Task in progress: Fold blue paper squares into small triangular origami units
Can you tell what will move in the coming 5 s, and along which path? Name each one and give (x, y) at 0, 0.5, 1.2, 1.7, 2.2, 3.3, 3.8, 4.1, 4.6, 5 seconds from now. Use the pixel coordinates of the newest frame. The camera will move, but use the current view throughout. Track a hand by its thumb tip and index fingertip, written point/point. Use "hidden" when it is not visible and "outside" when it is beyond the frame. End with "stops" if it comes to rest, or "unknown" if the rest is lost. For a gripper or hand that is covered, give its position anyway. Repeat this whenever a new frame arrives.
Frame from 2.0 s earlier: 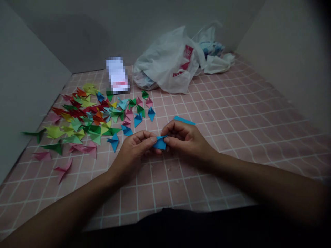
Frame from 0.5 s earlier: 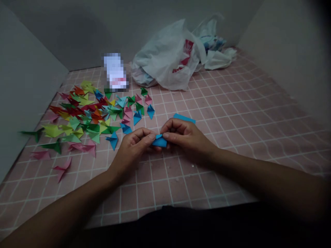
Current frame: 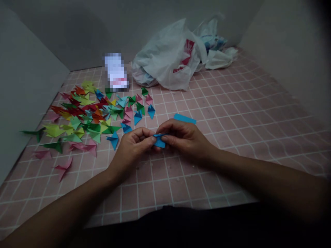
right hand: (161, 139)/(159, 135) (163, 137)/(161, 139) (163, 137)/(164, 145) (163, 138)/(165, 146) (164, 135)/(164, 142) (163, 140)/(164, 138) (161, 141)/(163, 137) (163, 141)/(163, 137) (162, 141)/(163, 135) (160, 139)/(165, 138)

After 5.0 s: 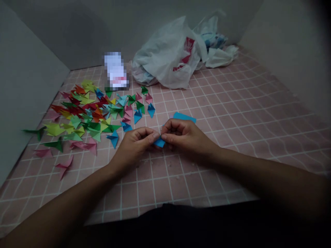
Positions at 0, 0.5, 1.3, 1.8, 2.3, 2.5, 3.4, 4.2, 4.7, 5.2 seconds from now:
small folded blue paper: (160, 142) (161, 140) (160, 140) (161, 140) (161, 138) (161, 139) (162, 141) (158, 136) stops
left hand: (163, 134)/(160, 140) (163, 134)/(156, 138) (161, 134)/(157, 138) (162, 136)/(157, 137) (161, 136)/(158, 135) (160, 136)/(158, 136) (161, 137)/(160, 138) (157, 131)/(154, 136) (158, 136)/(153, 138) (163, 139)/(158, 134)
right hand: (160, 137)/(165, 136) (161, 134)/(166, 134) (160, 136)/(164, 138) (160, 134)/(164, 136) (161, 132)/(166, 135) (161, 132)/(166, 135) (160, 133)/(164, 138) (161, 131)/(163, 132) (161, 133)/(164, 123) (163, 139)/(159, 128)

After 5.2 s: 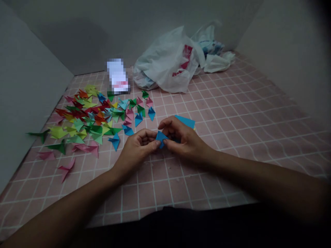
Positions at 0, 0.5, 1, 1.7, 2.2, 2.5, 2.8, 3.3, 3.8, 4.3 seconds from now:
left hand: (163, 142)/(158, 137) (162, 138)/(159, 140) (162, 139)/(157, 142) (162, 139)/(156, 142) (161, 138)/(158, 141) (161, 139)/(157, 143) (162, 139)/(156, 143) (161, 138)/(156, 139) stops

